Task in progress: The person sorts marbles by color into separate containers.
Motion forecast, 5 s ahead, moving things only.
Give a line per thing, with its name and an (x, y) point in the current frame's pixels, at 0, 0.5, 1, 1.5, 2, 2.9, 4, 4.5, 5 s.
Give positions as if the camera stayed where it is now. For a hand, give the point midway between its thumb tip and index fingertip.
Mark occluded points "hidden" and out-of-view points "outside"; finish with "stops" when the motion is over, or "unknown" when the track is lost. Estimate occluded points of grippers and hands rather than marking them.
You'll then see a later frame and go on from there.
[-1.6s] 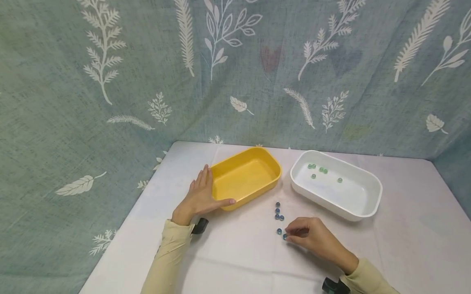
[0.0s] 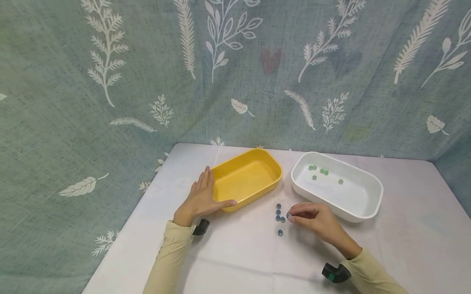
dark blue glass marble: (288, 216) (281, 196) (271, 180) (262, 175) (257, 168) (254, 186) hidden hidden hidden
right hand: (279, 216) (273, 197) (262, 182) (253, 176) (248, 169) (251, 165) (276, 194) (278, 206) (275, 213)

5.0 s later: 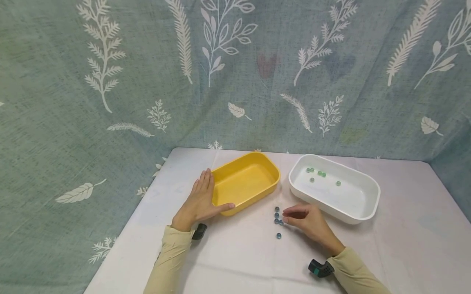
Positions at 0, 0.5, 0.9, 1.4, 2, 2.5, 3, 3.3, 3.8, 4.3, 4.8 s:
dark blue glass marble: (281, 222) (281, 222) (281, 222) (281, 221) (283, 214) (278, 200) (267, 181) (260, 172) (252, 165) (251, 167) (217, 198)
right hand: (273, 216) (272, 220) (271, 221) (271, 221) (273, 213) (268, 199) (258, 182) (251, 172) (244, 165) stops

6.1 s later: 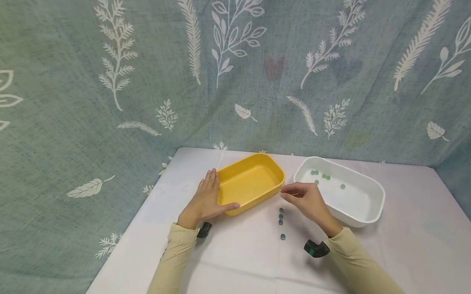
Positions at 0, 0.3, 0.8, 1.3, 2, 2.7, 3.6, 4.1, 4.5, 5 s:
dark blue glass marble: (281, 210) (281, 210) (281, 210) (281, 210) (281, 209) (281, 209) (283, 199) (276, 186) (267, 178) (257, 177)
right hand: (271, 193) (276, 200) (278, 204) (275, 207) (273, 209) (272, 209) (274, 199) (265, 186) (256, 178) (247, 177)

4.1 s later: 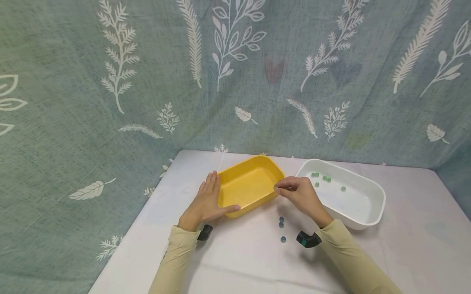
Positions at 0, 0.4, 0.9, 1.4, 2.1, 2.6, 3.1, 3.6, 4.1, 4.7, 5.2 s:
dark blue glass marble: (276, 188) (267, 180) (257, 179) (255, 180) (249, 196) hidden hidden hidden hidden hidden hidden
right hand: (266, 188) (257, 180) (248, 179) (245, 180) (246, 179) (252, 178) (263, 189) (275, 206) (278, 221) (276, 231) (277, 236)

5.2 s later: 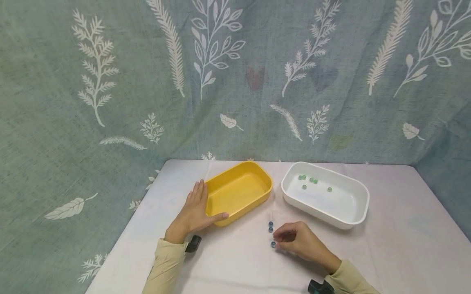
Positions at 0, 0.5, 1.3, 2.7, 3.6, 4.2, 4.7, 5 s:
dark blue glass marble: (273, 244) (273, 244) (273, 243) (268, 204) (252, 187) (245, 186) (243, 187) (235, 206)
right hand: (266, 241) (265, 244) (263, 244) (259, 205) (244, 186) (237, 185) stops

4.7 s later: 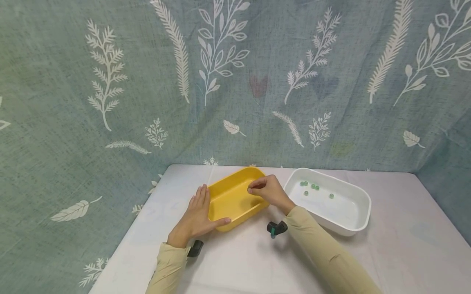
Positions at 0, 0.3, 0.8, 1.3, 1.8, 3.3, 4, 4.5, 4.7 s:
dark blue glass marble: (249, 189) (241, 208) (241, 208) hidden hidden hidden hidden hidden hidden
right hand: (240, 189) (240, 188) (242, 187) (253, 196) (263, 211) (264, 227) (264, 228) (263, 226) (264, 224)

